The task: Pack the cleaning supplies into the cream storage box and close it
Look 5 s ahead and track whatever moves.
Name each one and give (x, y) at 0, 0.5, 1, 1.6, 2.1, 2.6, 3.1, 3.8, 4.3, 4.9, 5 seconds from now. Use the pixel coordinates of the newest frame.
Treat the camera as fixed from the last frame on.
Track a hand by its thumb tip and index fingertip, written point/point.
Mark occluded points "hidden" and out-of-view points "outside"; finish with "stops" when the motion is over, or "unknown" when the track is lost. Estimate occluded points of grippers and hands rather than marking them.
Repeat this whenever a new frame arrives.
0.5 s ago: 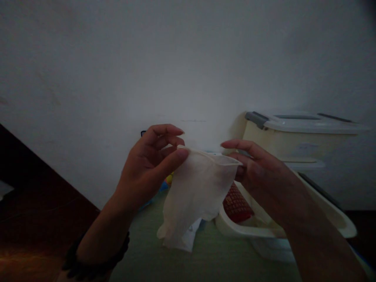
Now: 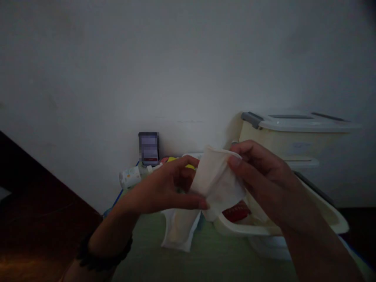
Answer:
cream latex glove: (216, 182) (225, 181) (215, 187) (209, 160) (202, 157) (200, 160) (200, 157) (199, 168) (192, 197) (197, 197) (201, 194)
left hand: (208, 208)/(207, 177) (190, 185)/(196, 181) (177, 205)/(189, 179) (174, 169)/(170, 157) (151, 162)/(147, 149) (153, 153)/(147, 140) (146, 152)/(148, 147) (139, 158)/(166, 167) (176, 205)/(185, 199) (198, 197)/(199, 201) (199, 200)/(202, 196)
right hand: (228, 157)/(228, 163) (256, 142)/(257, 147) (258, 147)/(262, 149) (259, 156)/(260, 145) (268, 151)/(270, 148) (262, 160)/(249, 150) (267, 145)/(262, 142) (251, 150)/(255, 151) (222, 173)/(214, 167) (221, 163)/(218, 170) (225, 158)/(223, 165)

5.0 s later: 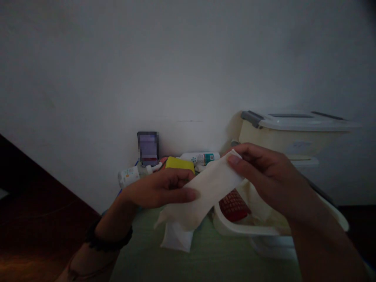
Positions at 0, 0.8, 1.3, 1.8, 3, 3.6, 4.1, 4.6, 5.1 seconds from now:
cream latex glove: (201, 194) (209, 197) (216, 194) (214, 197) (185, 190) (194, 187) (191, 185) (191, 185) (200, 187)
left hand: (199, 201)/(202, 196) (187, 237)/(197, 224) (185, 235)/(190, 232) (199, 230)/(203, 230) (171, 170)/(174, 157) (183, 176)/(188, 153) (184, 171)/(187, 153) (190, 171)/(193, 154) (190, 170)/(191, 159)
right hand: (225, 158)/(223, 165) (246, 144)/(240, 153) (258, 139)/(252, 148) (247, 146)/(236, 154) (207, 186)/(201, 176) (203, 185)/(193, 181) (207, 183)/(203, 192) (207, 185)/(199, 166) (213, 174)/(205, 171)

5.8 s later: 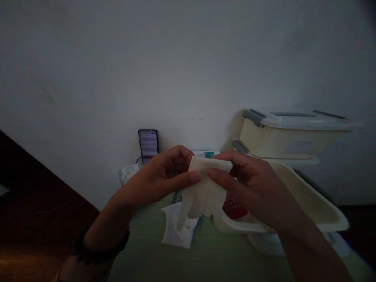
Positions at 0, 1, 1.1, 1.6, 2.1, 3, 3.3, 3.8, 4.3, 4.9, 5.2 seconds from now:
cream latex glove: (206, 188) (216, 171) (217, 170) (208, 171) (190, 181) (197, 179) (201, 175) (203, 175) (205, 177) (201, 183) (203, 181)
left hand: (200, 177)/(198, 171) (209, 189)/(216, 184) (209, 191)/(215, 183) (209, 184)/(209, 194) (193, 168)/(202, 194) (195, 176)/(198, 179) (199, 190)/(201, 193) (201, 188)/(200, 193) (198, 179)/(199, 179) (195, 170)/(193, 170) (198, 174)/(194, 170)
right hand: (210, 171)/(204, 168) (229, 149)/(224, 157) (231, 148)/(225, 155) (223, 156)/(215, 154) (208, 184)/(193, 178) (210, 170)/(203, 165) (213, 165)/(211, 166) (210, 169)/(214, 165) (210, 169)/(205, 167) (206, 174)/(203, 174) (208, 171)/(204, 171)

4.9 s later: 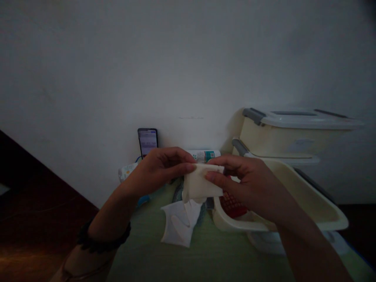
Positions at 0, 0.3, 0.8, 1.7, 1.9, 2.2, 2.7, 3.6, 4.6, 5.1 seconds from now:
cream latex glove: (201, 182) (202, 180) (280, 164) (262, 191) (259, 192) (214, 193) stops
cream storage box: (278, 197) (278, 197) (278, 197) (278, 197) (278, 197) (273, 197) (263, 200) (206, 186) (201, 194) (196, 196)
left hand: (195, 169)/(193, 169) (198, 173)/(194, 169) (209, 169)/(207, 173) (217, 182)/(222, 180) (215, 184)/(220, 184) (214, 182)/(214, 186) (215, 174)/(210, 166) (152, 145)/(161, 152) (161, 168)/(168, 161) unknown
right hand: (206, 173)/(202, 173) (207, 170)/(203, 170) (264, 155)/(255, 159) (260, 185)/(251, 185) (259, 183)/(253, 183) (261, 172)/(256, 172) (296, 176)/(286, 169) (254, 150)/(243, 143) (236, 168)/(224, 166) (238, 169)/(225, 167)

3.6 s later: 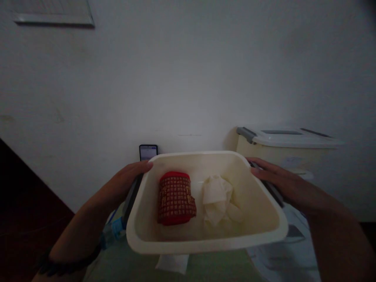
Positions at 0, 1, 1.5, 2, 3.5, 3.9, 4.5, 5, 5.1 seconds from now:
cream storage box: (204, 204) (201, 212) (196, 214) (198, 217) (198, 221) (203, 256) stops
white lid with gray handle: (285, 249) (285, 249) (285, 249) (285, 236) (294, 207) (225, 191) (208, 172) (203, 165) (201, 165)
left hand: (153, 163)/(162, 168) (162, 185)/(168, 177) unknown
right hand: (249, 168)/(239, 159) (234, 184)/(222, 181) (236, 185)/(224, 182) (274, 223)/(263, 220) (300, 209)/(291, 201) (234, 188)/(229, 182) (229, 169)/(225, 156) (239, 148)/(234, 138) (236, 151)/(230, 139)

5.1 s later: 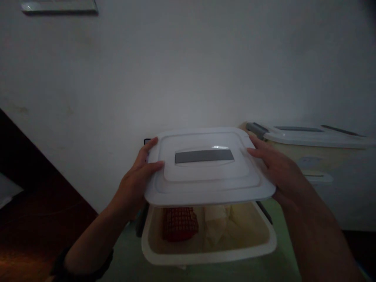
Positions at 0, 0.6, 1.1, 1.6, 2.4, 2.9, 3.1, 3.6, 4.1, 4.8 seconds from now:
white lid with gray handle: (205, 161) (208, 172) (211, 193) (205, 201) (203, 200) (203, 201) (203, 200) (204, 197) stops
left hand: (163, 159)/(154, 140) (160, 159)/(156, 142) (169, 165)/(168, 148) (168, 165)/(167, 159) (169, 171)/(166, 173) (169, 173)/(165, 175) (169, 172)/(164, 174) (167, 166)/(166, 167) (167, 165)/(166, 167) (171, 169)/(169, 178)
right hand: (245, 148)/(239, 136) (243, 153)/(240, 136) (236, 157)/(233, 151) (229, 167)/(234, 171) (221, 169)/(221, 171) (221, 169)/(219, 174) (221, 169)/(220, 175) (223, 169)/(224, 174) (225, 167)/(223, 170) (222, 168)/(220, 175)

